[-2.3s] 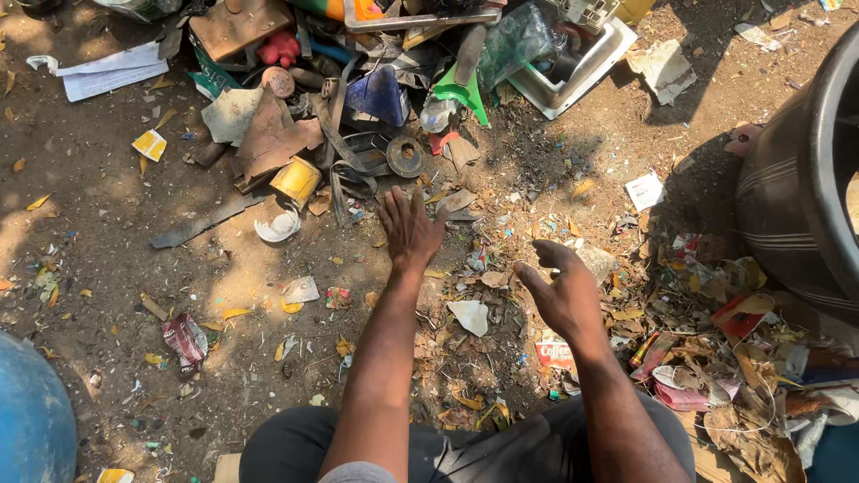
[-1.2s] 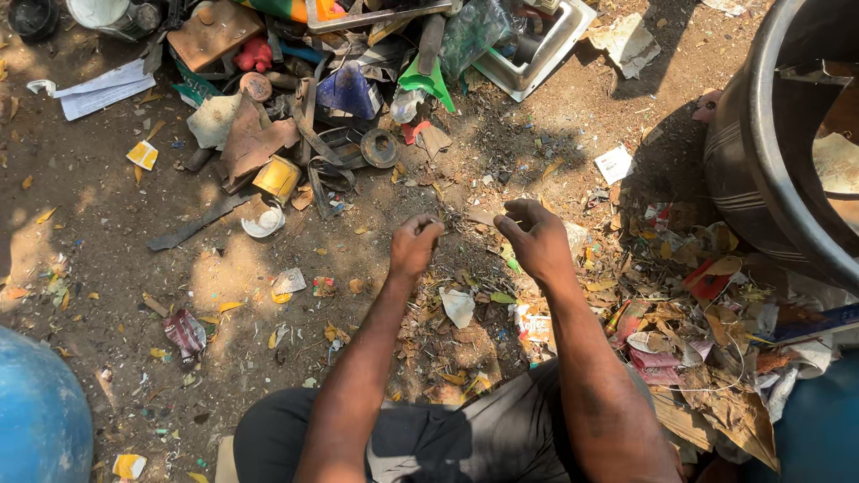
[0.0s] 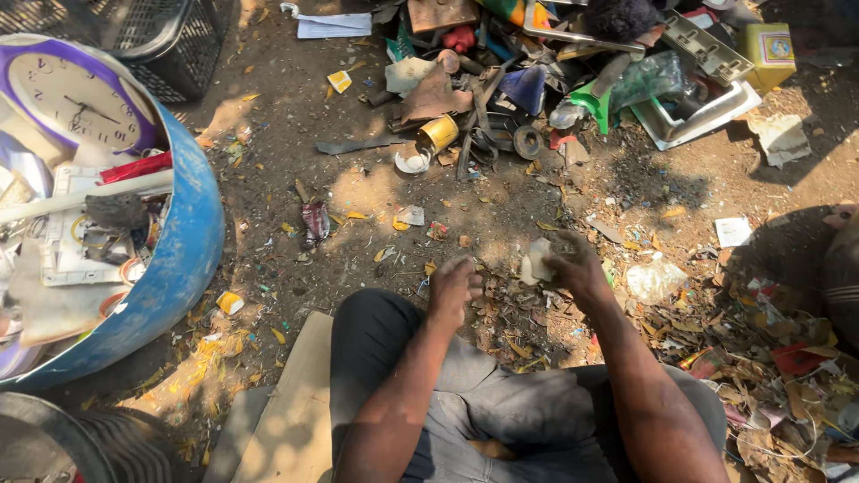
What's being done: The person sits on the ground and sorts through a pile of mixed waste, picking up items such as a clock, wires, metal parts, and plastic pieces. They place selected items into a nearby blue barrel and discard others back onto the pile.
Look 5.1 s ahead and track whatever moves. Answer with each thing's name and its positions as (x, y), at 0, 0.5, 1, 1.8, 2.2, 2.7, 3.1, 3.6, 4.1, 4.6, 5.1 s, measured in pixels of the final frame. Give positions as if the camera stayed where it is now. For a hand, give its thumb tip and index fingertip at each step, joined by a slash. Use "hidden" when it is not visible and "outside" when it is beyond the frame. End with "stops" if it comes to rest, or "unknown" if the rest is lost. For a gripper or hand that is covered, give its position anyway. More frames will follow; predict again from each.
maroon snack wrapper: (315, 220) (356, 202) (446, 231) (536, 281) (536, 281) (536, 281) (536, 281) (536, 281) (657, 288) (846, 381) (846, 381)
yellow and white cup fragment: (230, 303) (230, 303) (230, 303) (349, 227) (540, 181) (540, 181) (568, 185) (813, 376) stops
small clear plastic scrap: (411, 215) (411, 215) (459, 213) (561, 193) (561, 193) (561, 193) hidden hidden hidden hidden hidden
crumpled clear plastic wrapper: (655, 280) (655, 280) (655, 280) (655, 280) (655, 280) (655, 280) (655, 280) (655, 280) (696, 300) (812, 423) (812, 423)
left hand: (469, 260)/(472, 256) (356, 220)/(343, 219) (460, 236)/(445, 233) (347, 220)/(329, 220) (362, 172)/(337, 167) (530, 224)/(510, 196) (601, 208)/(583, 191) (448, 182)/(460, 184) (460, 219)/(463, 220) (483, 220)/(473, 221) (481, 219)/(476, 219)
right hand: (548, 260)/(551, 248) (346, 367)/(344, 321) (555, 284)/(574, 260) (526, 291)/(540, 267) (526, 295)/(539, 274) (515, 302)/(520, 284) (498, 335)/(513, 332) (488, 328)/(476, 300) (604, 336)/(590, 303) (479, 313)/(483, 299) (628, 284)/(629, 257)

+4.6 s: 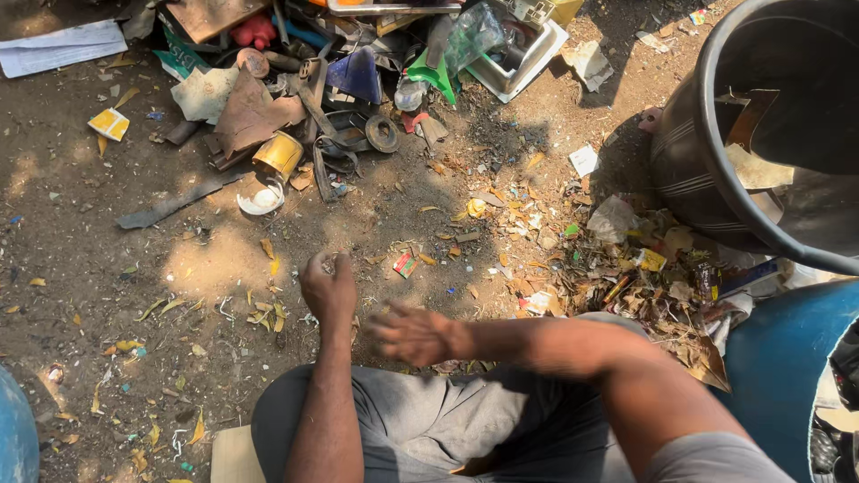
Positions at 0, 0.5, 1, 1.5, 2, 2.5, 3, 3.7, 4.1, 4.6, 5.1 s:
round dark disc: (383, 133) (383, 133) (383, 133) (383, 133) (383, 133) (383, 133) (361, 207) (340, 263) (338, 258) (382, 251) (340, 281)
black oval plastic piece: hidden hidden hidden hidden hidden hidden (294, 133) (294, 133) (321, 187) (390, 349) (374, 367)
long black rubber strap: (323, 137) (323, 137) (323, 137) (323, 137) (323, 137) (323, 137) (323, 137) (323, 137) (313, 180) (376, 215) (376, 215)
left hand: (344, 255)/(333, 257) (343, 257)/(336, 257) (366, 262)/(358, 262) (366, 265)/(359, 264) (373, 265)/(366, 263) (335, 256)/(348, 262) (321, 250)/(323, 250) (329, 254)/(335, 255) (296, 251)/(323, 247) (385, 254)/(392, 258) (357, 280)/(358, 290)
right hand: (388, 348)/(383, 330) (495, 244)/(484, 220) (710, 316)/(710, 304) (555, 225)/(556, 231) (494, 171)/(496, 168) (364, 219)/(367, 206) (374, 183)/(370, 186) (380, 197)/(384, 194) (388, 188)/(395, 199) (435, 273)/(435, 276) (442, 288)/(430, 277)

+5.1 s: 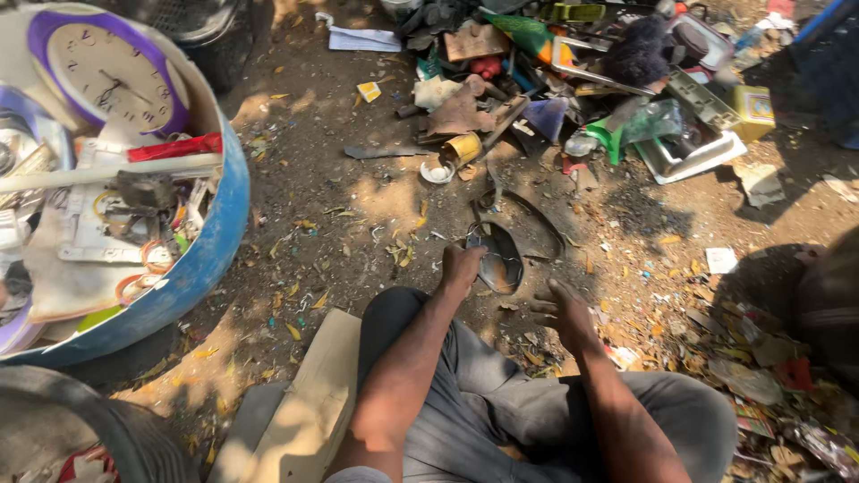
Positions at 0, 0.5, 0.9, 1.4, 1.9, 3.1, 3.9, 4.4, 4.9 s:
round dark disc: (474, 247) (519, 275) (565, 304) hidden hidden hidden hidden hidden hidden
black oval plastic piece: (499, 260) (664, 313) (724, 331) hidden hidden hidden hidden hidden hidden
long black rubber strap: (526, 219) (526, 219) (526, 219) (526, 219) (539, 206) (556, 284) (551, 302) (557, 307) (562, 297)
left hand: (488, 250)/(484, 259) (516, 247)/(526, 268) (576, 286)/(577, 275) (471, 235)/(463, 230) (546, 271)/(547, 275) (542, 268)/(558, 278) (516, 244)/(546, 257) (501, 236)/(531, 250) (519, 250)/(547, 265)
right hand: (553, 285)/(545, 278) (570, 297)/(562, 291) (575, 298)/(563, 287) outside (575, 305)/(589, 267) (560, 302)/(573, 274) (562, 307)/(560, 299) (581, 307)/(583, 304) (576, 295)/(578, 291)

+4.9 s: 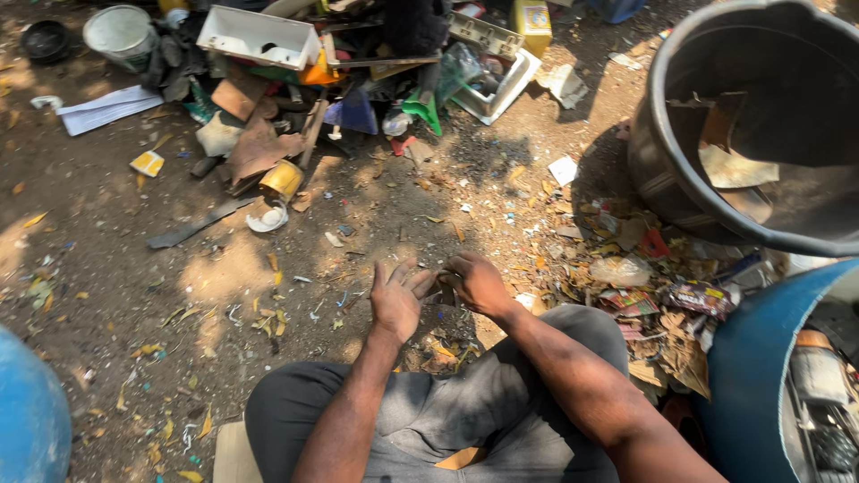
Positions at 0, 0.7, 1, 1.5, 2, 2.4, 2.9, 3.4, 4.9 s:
long black rubber strap: (440, 282) outside hidden hidden hidden hidden hidden hidden hidden
small translucent plastic piece: hidden hidden hidden (511, 249) (438, 272) (437, 277) (431, 284) (426, 266) (608, 226)
left hand: (377, 261)/(417, 258) (388, 258)/(401, 259) (415, 267)/(408, 265) (388, 254)/(416, 249) (383, 259)/(414, 250) (382, 262)/(407, 250) (367, 256)/(406, 266) (361, 260)/(401, 260) (327, 249)/(331, 245)
right hand: (447, 277)/(449, 270) outside (619, 267)/(629, 265) (514, 249)/(509, 239) (439, 274)/(433, 269) (432, 272)/(428, 265) (436, 287)/(427, 282) (428, 280)/(423, 263) (602, 245)/(608, 236)

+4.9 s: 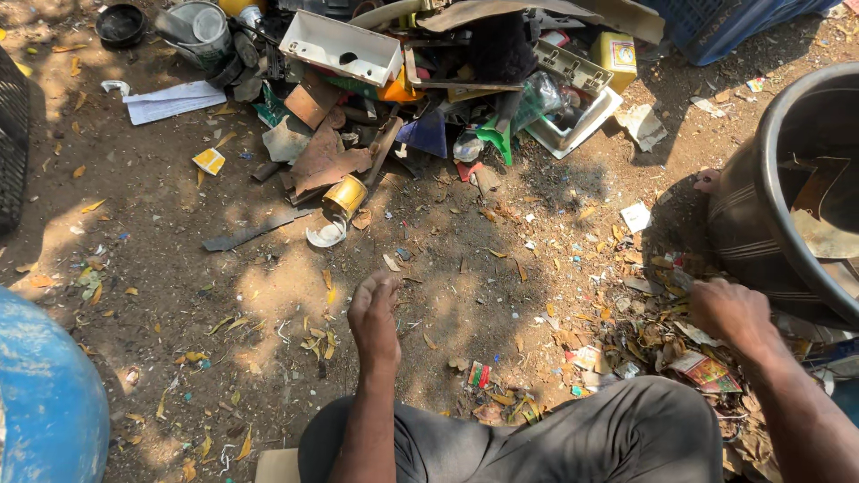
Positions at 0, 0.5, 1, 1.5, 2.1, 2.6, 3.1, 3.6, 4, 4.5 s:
green item in clear packet: (537, 98) (537, 98) (537, 98) (537, 98) (537, 98) (537, 98) (537, 98) (537, 98) (537, 98) (512, 167)
grey rectangular frame: (463, 68) (458, 70) (439, 107) (427, 186) (427, 186) hidden hidden hidden hidden hidden
dark purple fuzzy clump: (499, 51) (499, 51) (525, 87) (540, 206) stops
beige socket strip: (572, 66) (572, 66) (572, 66) (572, 66) (572, 66) (572, 66) (572, 66) (572, 66) (572, 66) (487, 107)
white square plastic housing: (576, 119) (576, 119) (576, 119) (576, 119) (576, 119) (576, 119) (576, 119) (576, 119) (576, 119) (504, 105)
curved beige plastic shard: hidden hidden hidden hidden (407, 66) (419, 292) (477, 331) stops
long black plastic bracket: hidden hidden hidden hidden hidden (406, 65) (406, 65) (473, 185) (366, 281) (366, 281)
left hand: (391, 279)/(392, 272) (418, 275)/(405, 264) (331, 155)/(310, 148) (348, 157)/(313, 137) (345, 151)/(309, 135) (373, 291)/(360, 263) (284, 244)/(260, 232) (283, 252)/(256, 236) (269, 253)/(255, 236) (279, 247)/(262, 232)
right hand: (677, 299)/(681, 289) (471, 91)/(460, 58) (472, 133)/(475, 136) (443, 40)/(452, 21) (438, 70)/(436, 56) (450, 245)/(408, 207) (476, 71)/(474, 50) (459, 155)/(463, 158) (454, 161)/(451, 138) (524, 121)/(533, 113)

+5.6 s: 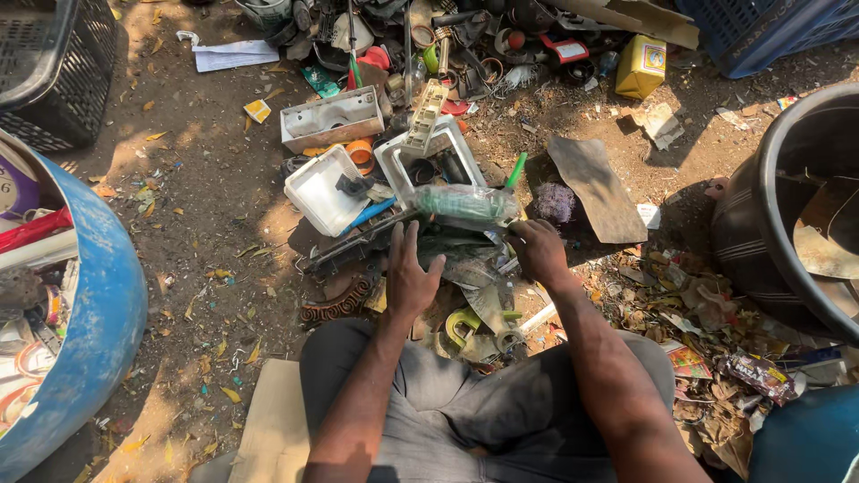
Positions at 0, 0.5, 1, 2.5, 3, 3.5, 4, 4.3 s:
green item in clear packet: (464, 204) (464, 204) (451, 134) (729, 329) (479, 299) (428, 339) (403, 334) outside
dusty black plastic panel: (456, 258) (457, 254) (464, 254) (399, 219) (399, 240) (403, 240) (421, 225) hidden
left hand: (439, 257)/(413, 224) (437, 264)/(419, 243) (435, 253)/(422, 235) (388, 239)/(387, 249) (381, 246)/(379, 240) (384, 243)/(377, 233) (404, 229)/(400, 222) (406, 233)/(403, 224)
right hand: (506, 237)/(510, 229) (550, 262)/(550, 257) (485, 192)/(499, 159) (659, 318)/(660, 303) (528, 270)/(528, 265) (516, 268)/(515, 261) (530, 265)/(531, 257) (434, 286)/(430, 271)

